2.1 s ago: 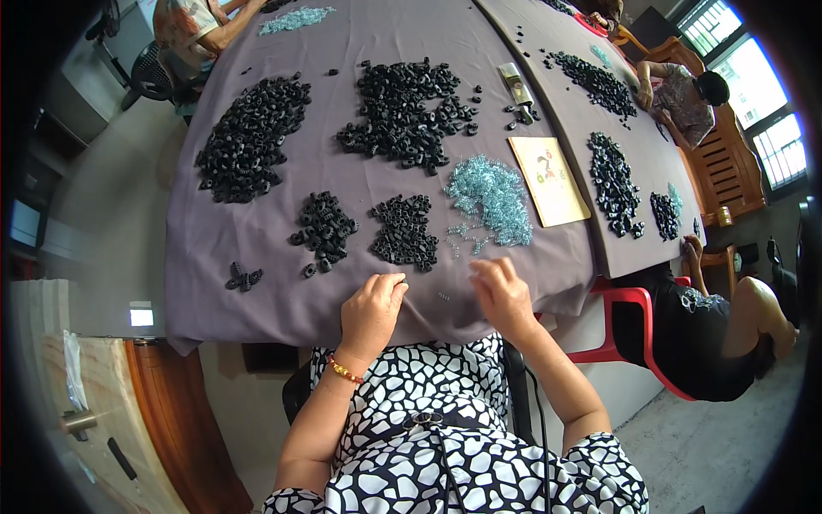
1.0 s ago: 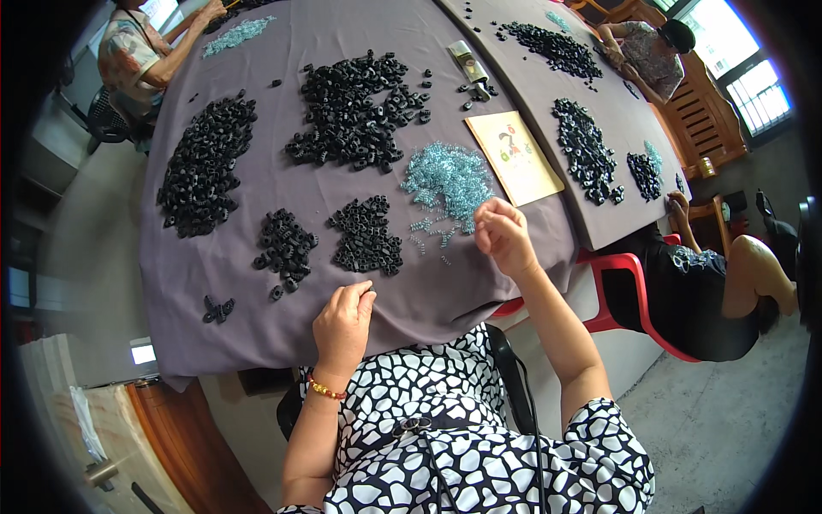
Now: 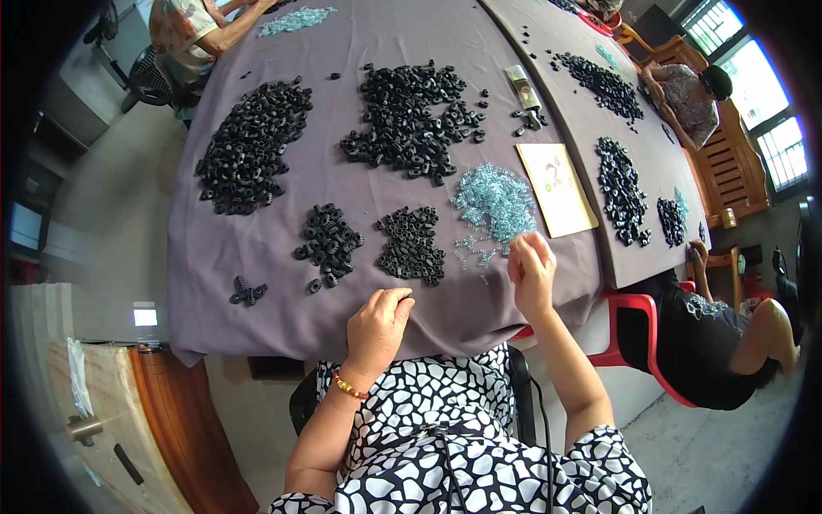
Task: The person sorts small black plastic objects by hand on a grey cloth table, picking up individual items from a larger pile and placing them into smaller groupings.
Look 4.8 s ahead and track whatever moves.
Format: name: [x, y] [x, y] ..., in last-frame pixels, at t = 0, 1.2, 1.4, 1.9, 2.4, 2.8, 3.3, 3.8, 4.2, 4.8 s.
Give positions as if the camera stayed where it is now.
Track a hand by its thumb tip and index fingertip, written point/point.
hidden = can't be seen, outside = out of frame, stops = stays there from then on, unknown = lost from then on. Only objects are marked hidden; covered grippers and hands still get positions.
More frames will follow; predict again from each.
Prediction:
black plastic housing: hidden [419, 319] [421, 320] [404, 311] [392, 309] [393, 305] [399, 303] [400, 305] [404, 306] [407, 307]
left hand: [411, 297]/[405, 290] [414, 306]/[420, 305] [416, 309]/[421, 307] [398, 302]/[406, 297] [382, 299]/[391, 293] [389, 301]/[395, 292] [400, 304]/[405, 290] [394, 300]/[400, 297] [399, 304]/[407, 296] [402, 306]/[410, 299]
right hand: [520, 237]/[516, 245] [555, 424]/[551, 423] [518, 449]/[515, 449] [440, 383]/[434, 384] [422, 309]/[422, 305] [419, 288]/[421, 281] [421, 294]/[419, 285] [421, 295]/[421, 287] [419, 299]/[415, 291] [415, 303]/[412, 294]

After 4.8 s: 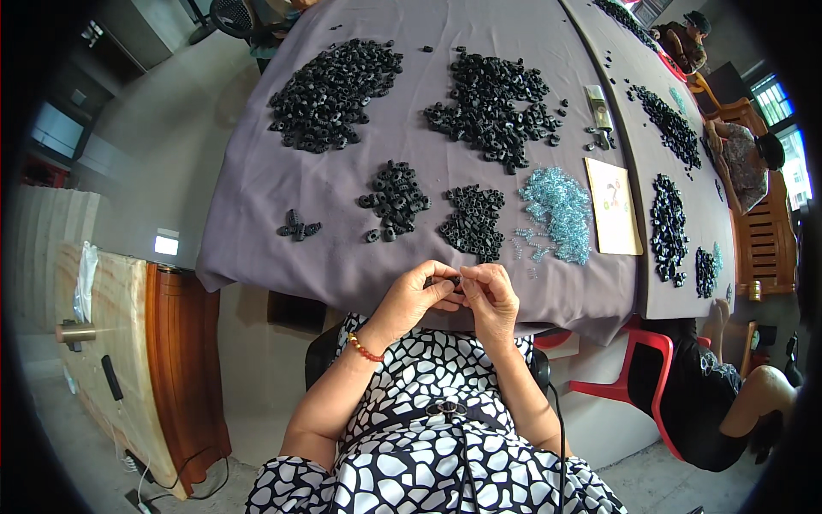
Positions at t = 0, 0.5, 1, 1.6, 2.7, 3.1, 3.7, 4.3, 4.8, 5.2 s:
small black plastic insert: hidden hidden [485, 264] [485, 264] [480, 277] [467, 279] [462, 282] hidden hidden hidden
right hand: [463, 278]/[463, 269] [477, 273]/[479, 264] [494, 264]/[495, 251] [499, 267]/[502, 257] [478, 274]/[484, 265] [471, 275]/[468, 267] [466, 277]/[466, 274] [465, 277]/[470, 284] stops

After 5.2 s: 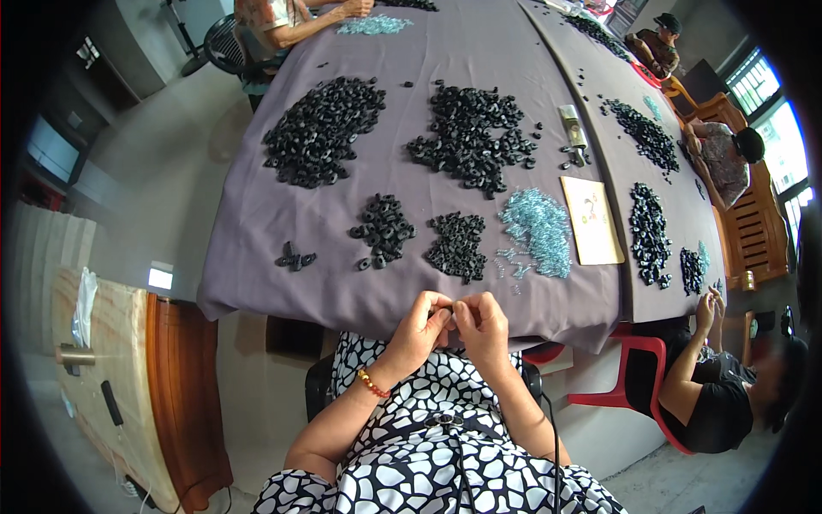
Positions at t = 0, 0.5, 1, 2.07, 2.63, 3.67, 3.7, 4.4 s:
black plastic housing: [450, 310] [455, 311] [450, 315] [452, 319] [450, 321] [448, 330] stops
left hand: [447, 307]/[450, 304] [450, 310]/[454, 306] [440, 304]/[451, 308] [442, 312]/[451, 315] [443, 315]/[452, 314] [441, 325]/[449, 323] [440, 325]/[448, 322] [444, 323]/[445, 317]
right hand: [456, 301]/[461, 304] [461, 301]/[465, 309] [458, 305]/[457, 315] [458, 311]/[460, 322] [455, 312]/[458, 323] [453, 320]/[452, 335] stops

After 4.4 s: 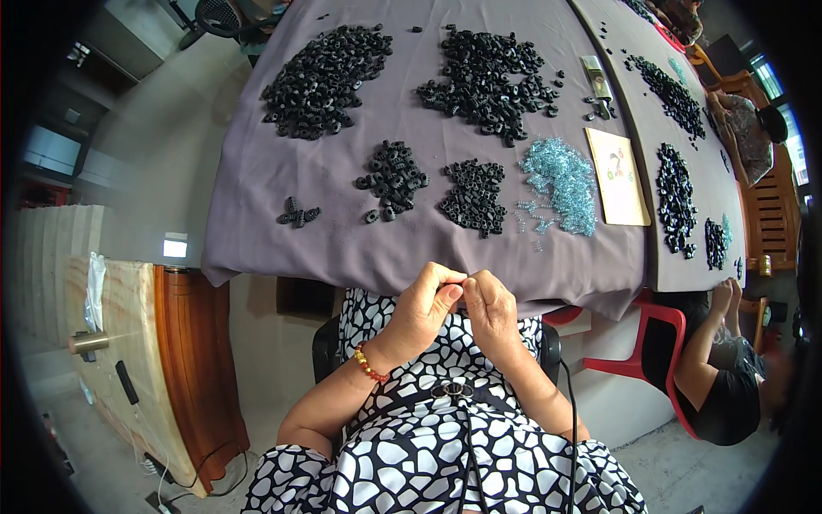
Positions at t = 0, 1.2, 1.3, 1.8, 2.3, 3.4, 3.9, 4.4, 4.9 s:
black plastic housing: [461, 285] [462, 278] [463, 278] [462, 275] [462, 274] [461, 276] [455, 268] [408, 245] hidden
left hand: [459, 281]/[461, 275] [451, 271]/[467, 261] [452, 271]/[467, 260] [449, 269]/[465, 256] [449, 271]/[465, 257] [450, 268]/[466, 262] [447, 262]/[459, 249] [393, 239]/[412, 229] [318, 217]/[305, 202]
right hand: [464, 279]/[470, 290] [455, 293]/[470, 269] [455, 293]/[470, 268] [459, 288]/[470, 262] [458, 289]/[468, 254] [460, 290]/[465, 263] [456, 285]/[464, 250] [496, 251]/[492, 243] [494, 247]/[489, 242]

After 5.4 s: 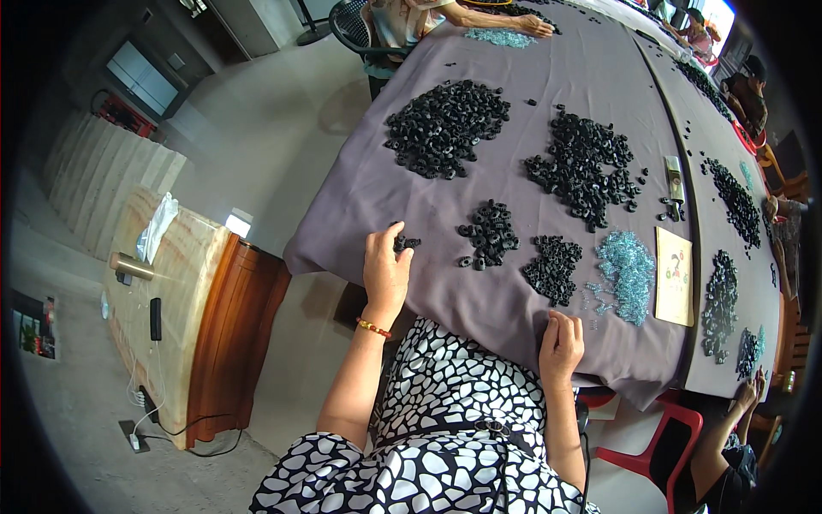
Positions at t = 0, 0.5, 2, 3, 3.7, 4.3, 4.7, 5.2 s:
left hand: [409, 248]/[400, 222] [400, 249]/[385, 220] [523, 235]/[526, 230] [551, 186]/[565, 178] [535, 195]/[544, 188] [518, 181]/[520, 179] [517, 205]/[517, 190] [540, 211]/[539, 204]
right hand: [556, 317]/[554, 311] [556, 317]/[554, 311] [548, 320]/[551, 313] [542, 325]/[546, 316] stops

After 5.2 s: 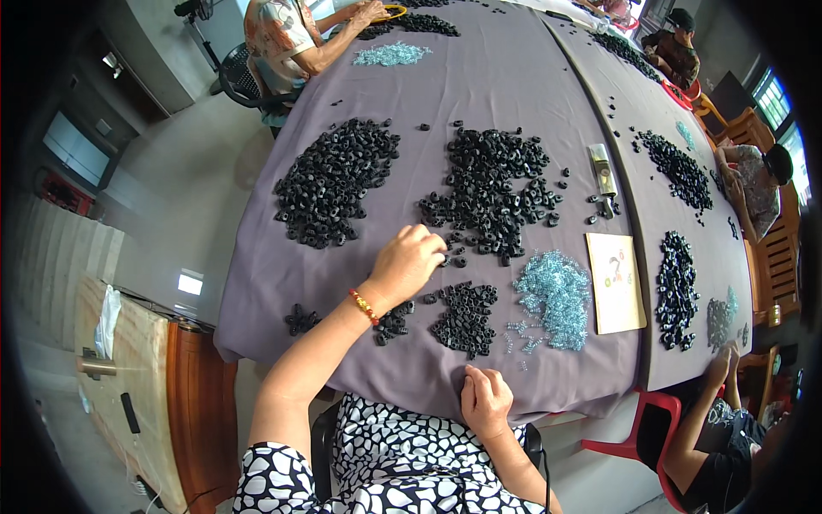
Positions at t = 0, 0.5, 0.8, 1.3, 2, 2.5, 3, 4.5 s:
left hand: [443, 256]/[441, 248] [428, 255]/[425, 251] [430, 255]/[422, 242] [420, 218]/[416, 201] [425, 214]/[423, 208] [423, 243]/[415, 243] [420, 221]/[414, 218] [465, 247]/[460, 238]

